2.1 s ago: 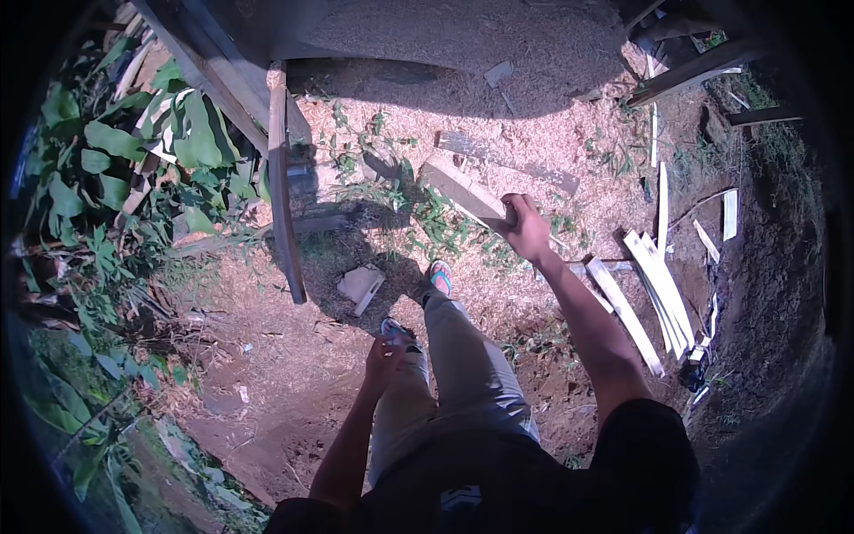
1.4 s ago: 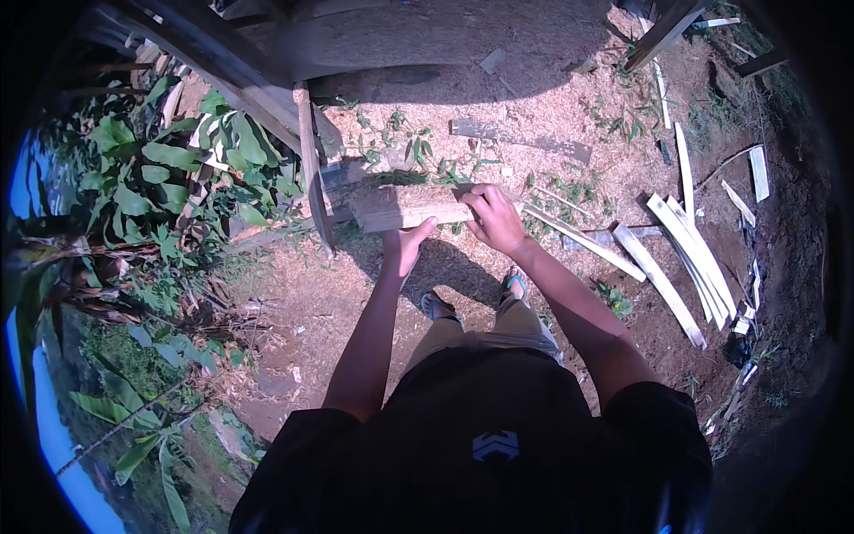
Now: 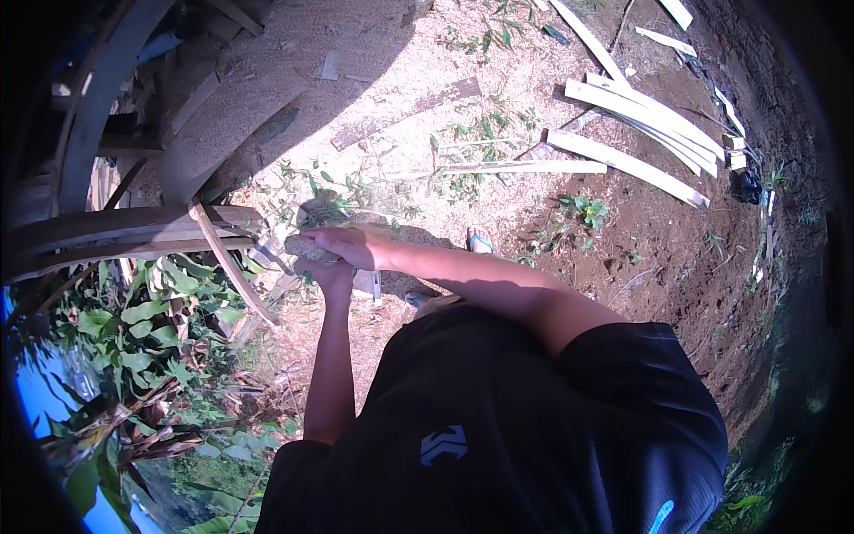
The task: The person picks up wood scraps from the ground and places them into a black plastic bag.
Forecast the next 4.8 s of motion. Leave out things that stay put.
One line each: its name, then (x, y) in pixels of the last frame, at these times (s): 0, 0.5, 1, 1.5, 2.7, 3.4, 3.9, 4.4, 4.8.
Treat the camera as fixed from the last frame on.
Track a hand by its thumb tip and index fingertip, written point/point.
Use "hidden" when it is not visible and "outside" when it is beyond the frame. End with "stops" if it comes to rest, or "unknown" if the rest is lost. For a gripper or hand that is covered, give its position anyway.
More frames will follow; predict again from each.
short thick wooden board: (314, 248) (310, 270) (307, 279) (312, 277) (335, 245) (325, 258) (332, 267) (405, 221) (470, 190)
left hand: (354, 244)/(303, 241) (343, 261)/(299, 261) (347, 272)/(303, 273) (338, 284)/(297, 288) (364, 249)/(322, 244) (354, 260)/(312, 256) (355, 276)/(317, 273) (354, 340)/(357, 339) (336, 314)/(330, 307)
right hand: (324, 234)/(316, 235) (305, 256)/(297, 257) (310, 255)/(302, 263) (340, 246)/(343, 251) (382, 262)/(363, 225) (369, 268)/(357, 241) (361, 276)/(359, 258) (422, 219)/(425, 210) (486, 189)/(500, 185)

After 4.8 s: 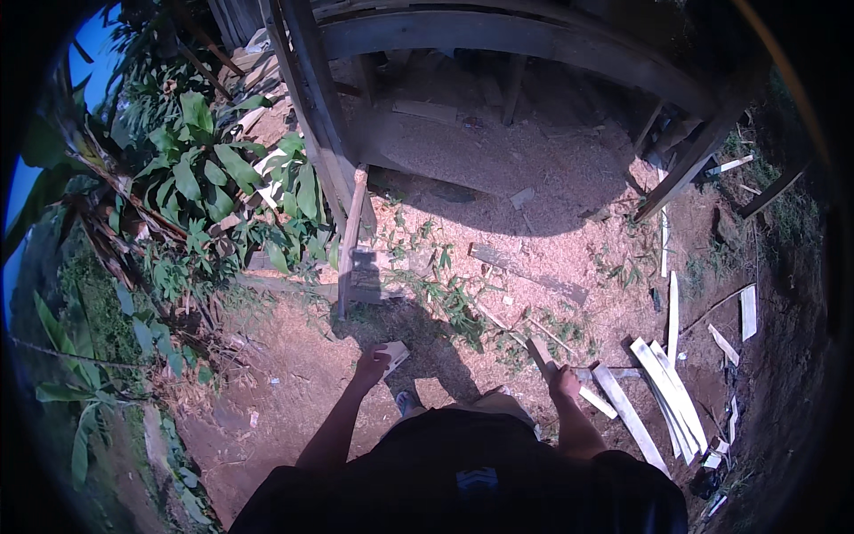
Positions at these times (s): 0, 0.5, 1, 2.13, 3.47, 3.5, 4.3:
short thick wooden board: (543, 360) (532, 368) (559, 408) (570, 392) (524, 371) (524, 377) (549, 404)
left hand: (389, 357)/(385, 348) (499, 362)/(492, 353) (512, 375)/(504, 365) (524, 321)/(520, 320) (500, 359)/(493, 351) (499, 360)/(492, 352) (514, 356)/(507, 349)
right hand: (555, 367)/(563, 372) (573, 381)/(578, 385) (586, 415)/(593, 421) (593, 384)/(607, 376) (562, 381)/(567, 378) (559, 386)/(565, 383) (584, 392)/(588, 394)

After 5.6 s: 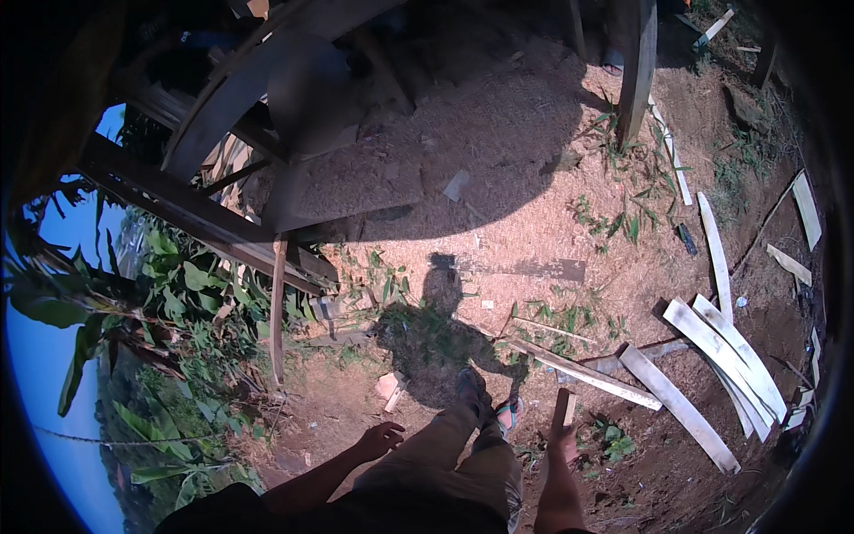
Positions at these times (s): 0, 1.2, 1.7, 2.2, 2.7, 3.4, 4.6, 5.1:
short thick wooden board: (563, 414) (516, 357) (479, 305) (479, 305) (479, 305) hidden hidden hidden
left hand: (402, 439)/(402, 431) (344, 421)/(349, 414) (338, 376)/(345, 370) (419, 356)/(425, 349) (504, 342)/(510, 333) (731, 208)/(735, 202) unknown
right hand: (559, 430)/(567, 431) (505, 375)/(513, 370) (487, 441)/(495, 453) outside/(505, 533) (588, 501)/(596, 488) (603, 468)/(592, 468) unknown

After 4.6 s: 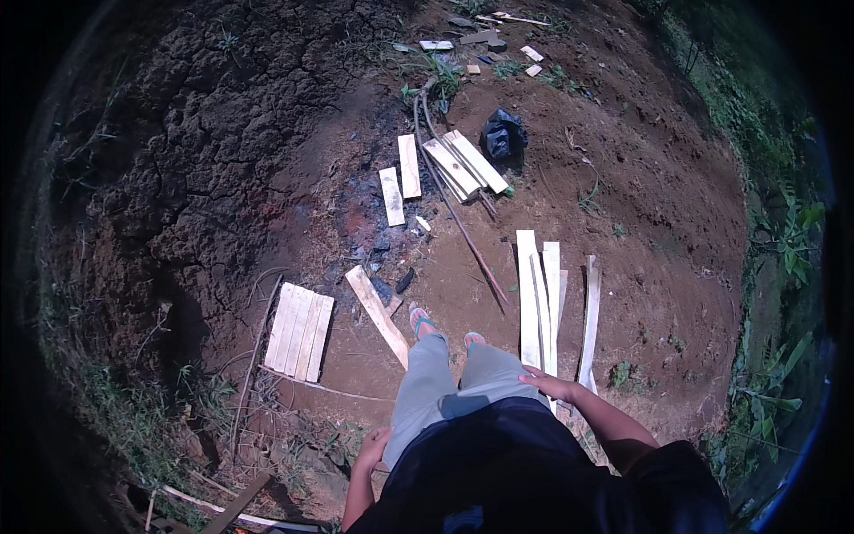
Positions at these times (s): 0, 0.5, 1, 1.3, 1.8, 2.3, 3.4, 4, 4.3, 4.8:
black plastic bag: (503, 138) (503, 138) (503, 138) (503, 138) (503, 138) (503, 138) (522, 136) (540, 31) (508, 14) (472, 22)
left hand: (389, 433)/(389, 431) (316, 260)/(316, 253) (337, 196)/(339, 195) (329, 150)/(332, 151) (327, 63)/(331, 64) (370, 47)/(373, 49) (467, 33)/(467, 37) outside/(485, 1) (492, 11)/(484, 17) (456, 7)/(456, 5)
right hand: (518, 379)/(527, 369) (535, 413)/(531, 389) (530, 230)/(516, 250) (559, 176)/(556, 183) (480, 149)/(473, 161) (504, 135)/(511, 140) (543, 143)/(544, 149) (531, 23)/(539, 24) outside (482, 18)/(484, 18)

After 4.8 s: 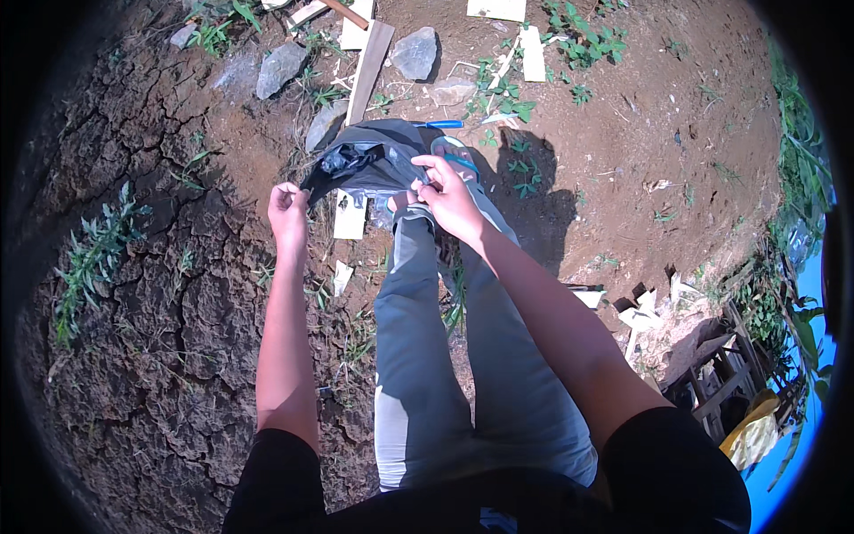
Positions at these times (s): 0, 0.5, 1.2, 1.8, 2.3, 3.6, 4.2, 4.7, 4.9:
black plastic bag: (370, 160) (376, 164) (373, 148) (366, 140) (342, 158) (344, 125) (352, 176) (355, 185) (348, 185)
blue-handled screwdriver: (438, 124) (436, 121) (435, 115) (376, 166) hidden hidden hidden hidden hidden
wooden-handled hammer: (343, 11) (343, 11) (343, 11) (343, 11) (350, 7) (363, 149) (375, 191) (367, 165) (364, 163)
long tan wood slat: (368, 72) (368, 72) (368, 72) (368, 72) (368, 72) (368, 72) (368, 72) (380, 78) (349, 113)
left hand: (303, 190)/(297, 192) (332, 181)/(332, 171) (313, 148)/(312, 138) (313, 161)/(309, 150) (306, 173)/(307, 162) (305, 150)/(309, 143) (355, 230)/(355, 221) (360, 238)/(362, 229) (350, 241)/(349, 232)
right hand: (417, 188)/(411, 167) (452, 128)/(451, 121) (445, 123)/(444, 112) (383, 172)/(385, 165) (369, 36)/(374, 31) (385, 160)/(404, 155) (370, 86)/(352, 73) (388, 66)/(380, 67) (377, 85)/(363, 82)

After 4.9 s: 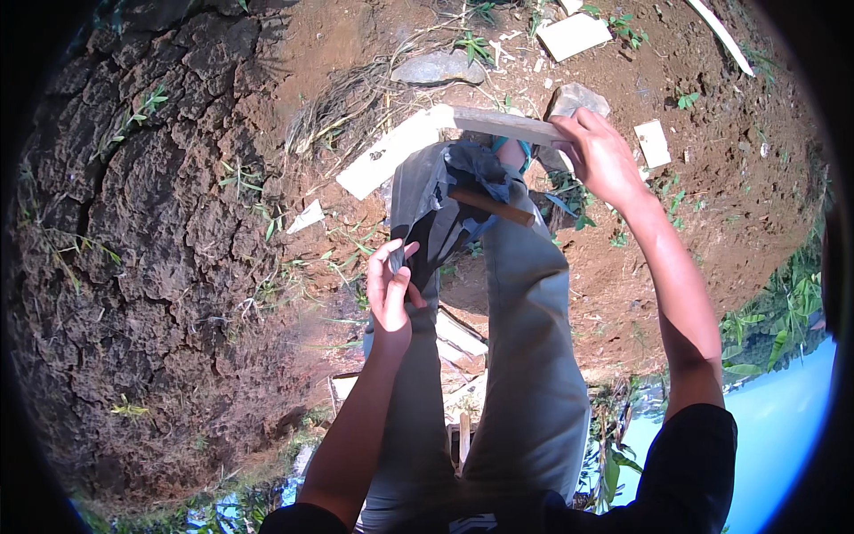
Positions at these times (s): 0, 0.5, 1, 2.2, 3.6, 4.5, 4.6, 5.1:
black plastic bag: (440, 198) (431, 190) (348, 259) (330, 237) (323, 226) (310, 252) stops
wooden-handled hammer: (486, 204) (465, 231) (410, 273) (343, 231) (292, 183) (264, 235) (263, 238) (303, 201)
long tan wood slat: (510, 127) (494, 237) (409, 210) (378, 246) (336, 172) (335, 191) (336, 184) (361, 154)
pale wood plank with a knot: (391, 152) (391, 152) (391, 152) (391, 152) (391, 152) (360, 228) (319, 242) (328, 232)
left hand: (401, 266)/(395, 241) (399, 274)/(378, 234) (328, 338)/(333, 321) (287, 299)/(294, 272) (261, 283)/(257, 267) (282, 289)/(282, 267) (278, 291)/(281, 267) (271, 278)/(271, 259)
right hand: (566, 144)/(556, 123) (496, 238)/(493, 226) (473, 231)/(450, 222) (394, 272)/(408, 242) (411, 138)/(405, 129) (464, 211)/(438, 198) (390, 201)/(368, 195) (329, 213)/(321, 208)

